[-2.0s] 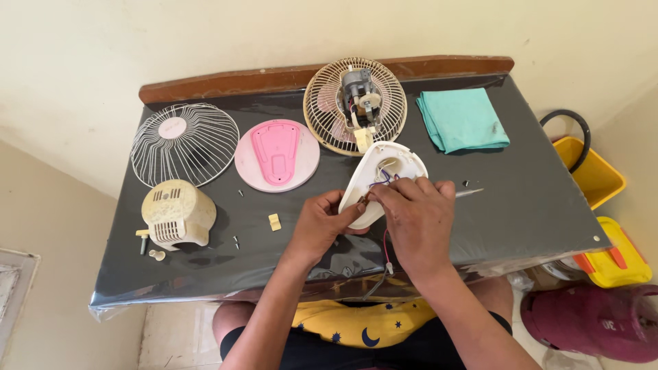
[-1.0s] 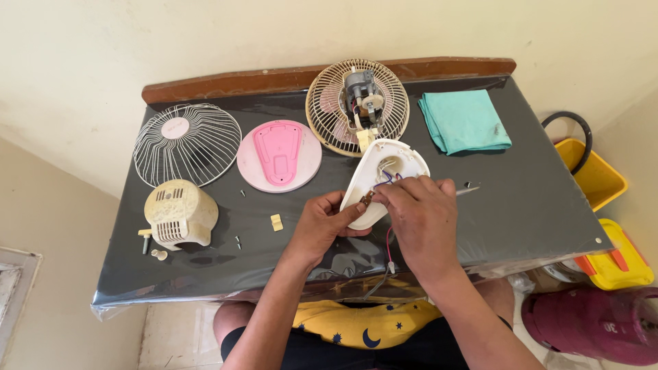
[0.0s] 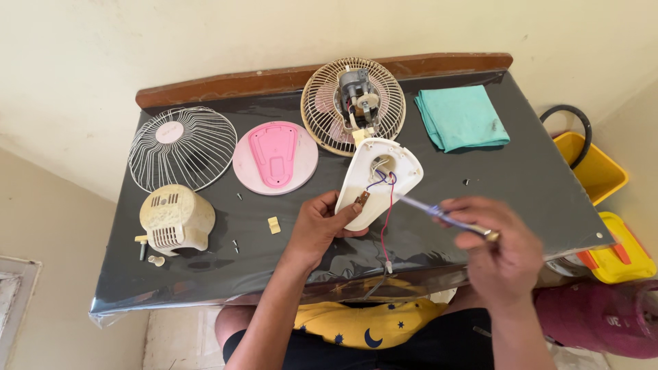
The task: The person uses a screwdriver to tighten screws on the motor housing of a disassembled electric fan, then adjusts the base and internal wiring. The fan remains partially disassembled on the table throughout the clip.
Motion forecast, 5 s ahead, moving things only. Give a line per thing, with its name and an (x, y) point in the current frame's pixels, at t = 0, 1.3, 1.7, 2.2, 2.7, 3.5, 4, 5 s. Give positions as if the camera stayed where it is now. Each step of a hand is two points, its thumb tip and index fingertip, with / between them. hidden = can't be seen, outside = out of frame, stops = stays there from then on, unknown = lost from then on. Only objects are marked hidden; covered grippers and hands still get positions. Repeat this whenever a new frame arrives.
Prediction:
blue translucent screwdriver: (446, 216) (409, 224) (408, 223) (396, 226) (388, 224) (404, 221) (402, 221) (389, 211)
right hand: (455, 234)/(454, 211) (409, 244)/(418, 225) (404, 245)/(417, 227) (389, 248)/(405, 227) (398, 255)/(389, 230) (413, 236)/(417, 228) (411, 236)/(415, 228) (399, 233)/(398, 215)

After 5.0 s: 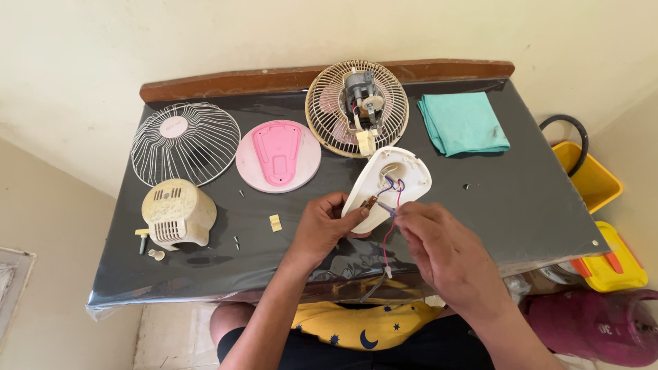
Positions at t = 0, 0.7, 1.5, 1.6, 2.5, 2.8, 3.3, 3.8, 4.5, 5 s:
blue translucent screwdriver: (393, 213) (393, 213) (405, 220) (405, 220) stops
right hand: (403, 234)/(404, 217) (395, 230)/(401, 217) (401, 228)/(412, 216) (403, 229)/(413, 219) (413, 225)/(421, 220) (410, 224)/(418, 216) (410, 222)/(410, 206) (410, 223)/(412, 207) stops

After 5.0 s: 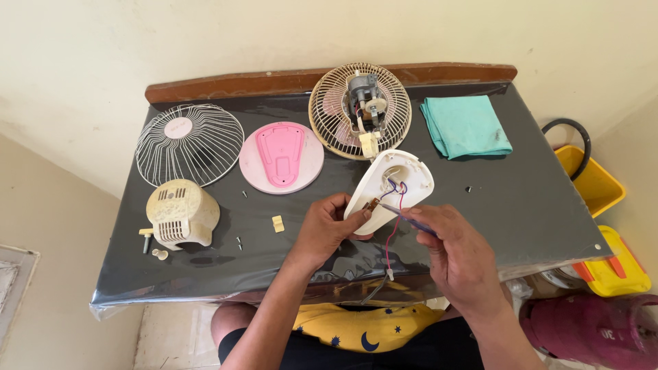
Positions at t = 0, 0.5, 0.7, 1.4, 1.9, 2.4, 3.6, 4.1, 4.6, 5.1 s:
blue translucent screwdriver: (411, 220) (398, 213) (393, 211) (406, 217) (402, 221) (412, 215) stops
right hand: (416, 228)/(412, 209) (422, 232)/(408, 210) (417, 238)/(401, 212) (402, 227)/(410, 205) (397, 232)/(407, 216) (417, 225)/(415, 199) (415, 229)/(423, 222) (413, 235)/(417, 223) (407, 238)/(420, 220) (417, 231)/(425, 217)

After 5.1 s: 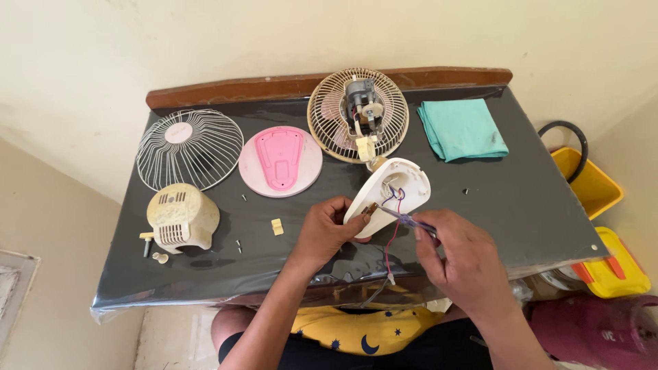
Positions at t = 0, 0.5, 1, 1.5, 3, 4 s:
blue translucent screwdriver: (410, 221) (415, 214) (408, 215) (415, 217) (429, 209) (444, 215)
left hand: (367, 217)/(364, 218) (367, 218)/(367, 217) (367, 217)/(369, 210) (366, 217)/(367, 209) (366, 215)/(367, 204) (364, 213)/(366, 200)
right hand: (415, 232)/(422, 218) (420, 219)/(426, 206) (417, 234)/(420, 217) (416, 230)/(428, 217) (445, 203)/(448, 199) (465, 200)/(467, 193)

